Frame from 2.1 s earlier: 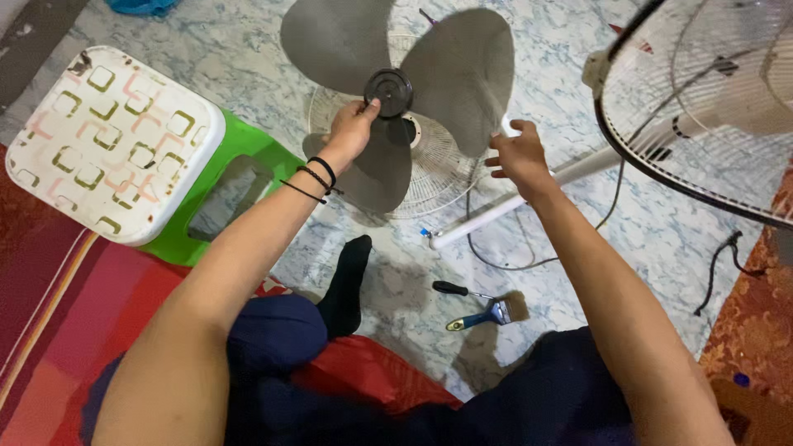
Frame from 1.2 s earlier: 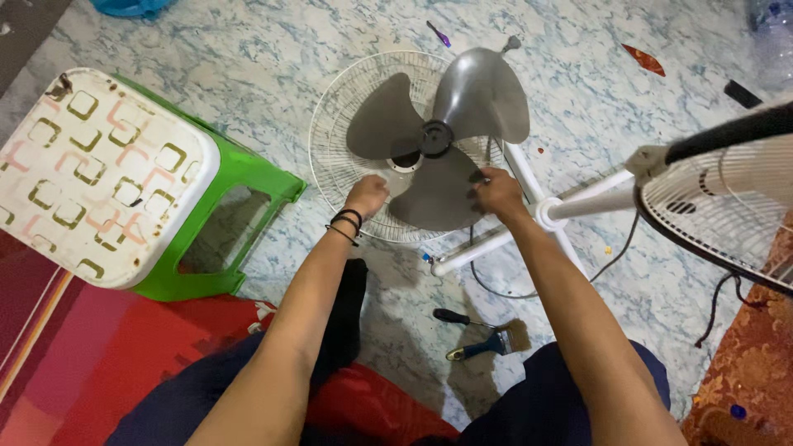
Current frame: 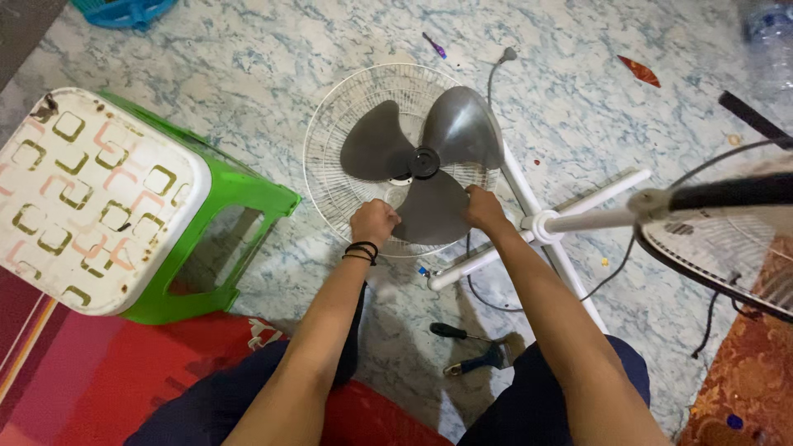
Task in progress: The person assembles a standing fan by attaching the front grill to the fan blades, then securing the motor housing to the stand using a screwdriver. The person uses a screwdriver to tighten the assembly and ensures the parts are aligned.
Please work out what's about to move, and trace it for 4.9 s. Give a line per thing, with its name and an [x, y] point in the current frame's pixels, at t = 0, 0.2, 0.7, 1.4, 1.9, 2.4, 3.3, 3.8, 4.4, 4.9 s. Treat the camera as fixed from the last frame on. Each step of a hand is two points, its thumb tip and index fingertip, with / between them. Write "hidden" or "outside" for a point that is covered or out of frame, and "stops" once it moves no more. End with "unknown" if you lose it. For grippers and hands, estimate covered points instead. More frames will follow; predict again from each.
grey three-blade fan propeller: [424, 162] [424, 165] [420, 199] stops
black-rimmed rear fan grill: [731, 235] [731, 235] [731, 235] [731, 235] [731, 235] outside outside outside outside outside
left hand: [396, 219]/[393, 221] [415, 219]/[398, 222] [451, 229]/[452, 223] [592, 340]/[599, 302] [587, 332]/[627, 292] [593, 331]/[639, 293] [608, 275]/[631, 264] [596, 282]/[595, 278] [597, 288]/[603, 282] [600, 290]/[602, 287]
right hand: [465, 209]/[467, 193] [461, 210]/[470, 195] [493, 270]/[499, 258] [693, 391]/[693, 375] [687, 377]/[735, 341] [703, 380]/[748, 344] outside outside outside outside

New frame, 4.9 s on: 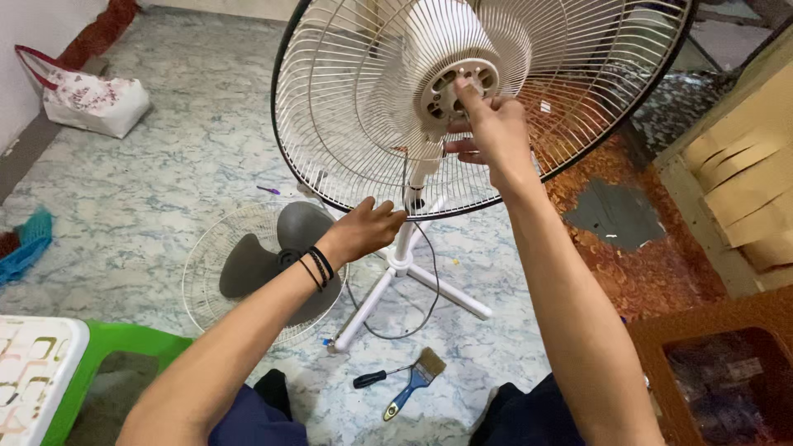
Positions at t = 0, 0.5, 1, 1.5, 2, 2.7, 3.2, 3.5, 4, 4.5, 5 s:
right hand: [464, 77]/[464, 105] [473, 73]/[458, 113] [436, 99]/[481, 87] [457, 92]/[477, 95] [447, 92]/[483, 79] [439, 111]/[475, 78] [439, 110]/[483, 79] [444, 117]/[466, 84] [446, 119]/[459, 85] [440, 118]/[480, 81] [444, 115]/[462, 87]

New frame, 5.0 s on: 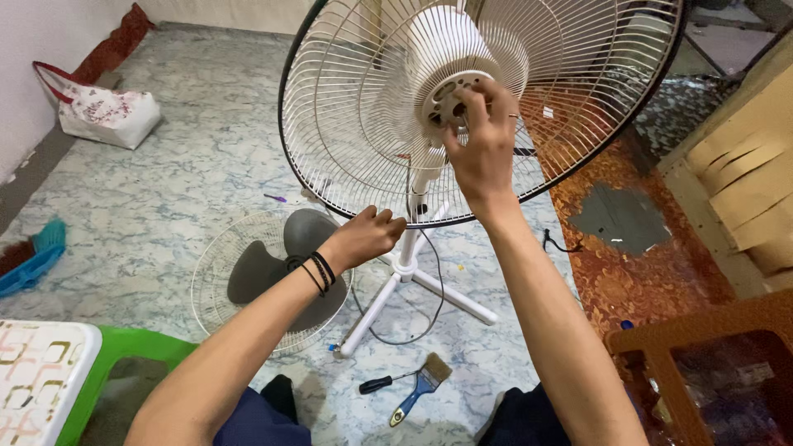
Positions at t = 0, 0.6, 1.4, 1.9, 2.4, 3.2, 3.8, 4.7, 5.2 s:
right hand: [443, 123]/[460, 95] [451, 121]/[472, 89] [446, 127]/[470, 89] [440, 120]/[473, 90] [441, 127]/[481, 85] [446, 126]/[470, 95] [451, 120]/[454, 91] [439, 128]/[481, 84] [445, 132]/[462, 95]

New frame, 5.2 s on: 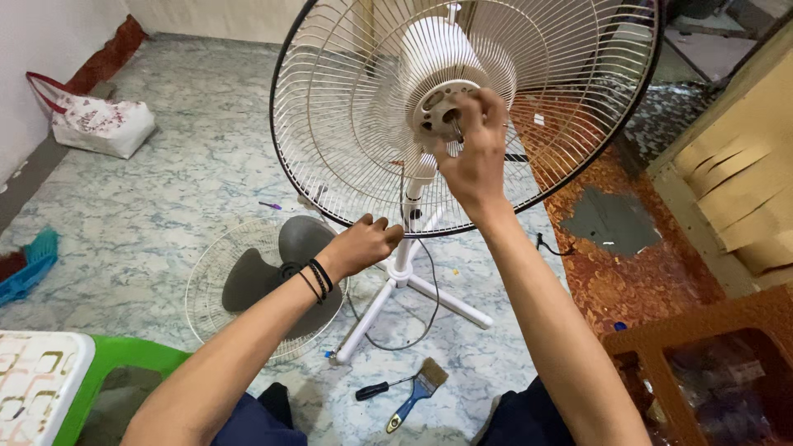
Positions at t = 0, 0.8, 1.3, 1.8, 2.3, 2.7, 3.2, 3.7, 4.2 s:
right hand: [439, 138]/[454, 102] [442, 126]/[441, 103] [428, 133]/[463, 90] [426, 143]/[457, 92] [442, 127]/[436, 110] [434, 134]/[460, 94] [431, 135]/[471, 89] [451, 127]/[441, 96] [447, 125]/[445, 100]

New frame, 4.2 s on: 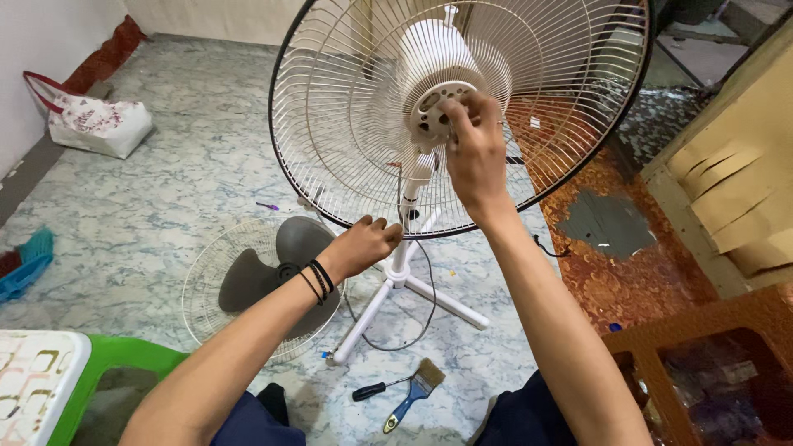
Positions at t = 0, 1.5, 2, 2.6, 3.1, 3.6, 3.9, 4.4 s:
white plastic grill lock nut: [447, 120] [443, 122] [467, 135] [491, 155] [578, 171] [502, 195] [470, 200] [457, 173]
left hand: [381, 246]/[391, 236] [383, 246]/[394, 237] [382, 246]/[396, 236] [381, 247]/[398, 237] [378, 246]/[396, 234] [378, 244]/[393, 234] [375, 240]/[381, 232] [367, 238]/[370, 234]
right hand: [446, 126]/[445, 102] [442, 129]/[435, 112] [454, 151]/[471, 117] [482, 161]/[499, 120] [595, 160]/[573, 159] [476, 196]/[504, 183] [439, 211]/[469, 186] [430, 175]/[457, 154]

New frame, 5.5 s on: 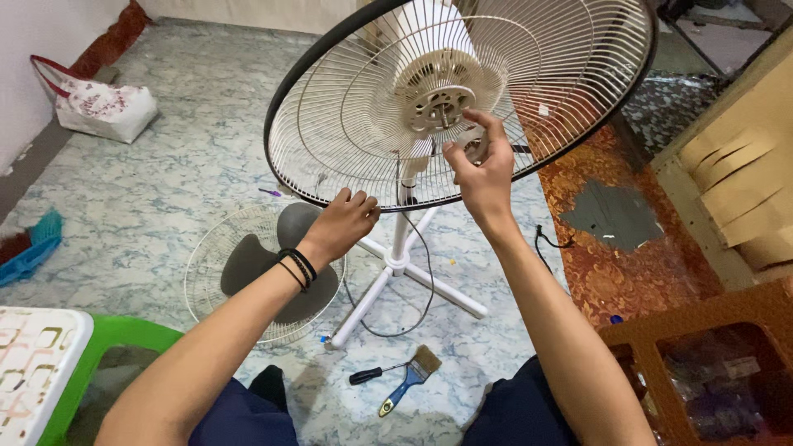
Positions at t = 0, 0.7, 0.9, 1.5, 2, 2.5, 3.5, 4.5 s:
white plastic grill lock nut: [472, 146] [448, 155] [435, 163] [321, 203] [144, 285] [50, 326] [65, 321] [65, 321]
left hand: [362, 223]/[368, 213] [411, 175]/[414, 158] [413, 175]/[415, 160] [301, 205]/[301, 200] [123, 291]/[127, 287] [35, 324]/[30, 325] [278, 304]/[274, 291] [250, 275]/[251, 281]
right hand: [447, 145]/[463, 114] [418, 163]/[451, 133] [412, 173]/[439, 141] [342, 230]/[345, 184] [231, 275]/[227, 250] [219, 298]/[223, 281] [343, 283]/[344, 278] [285, 286]/[288, 273]

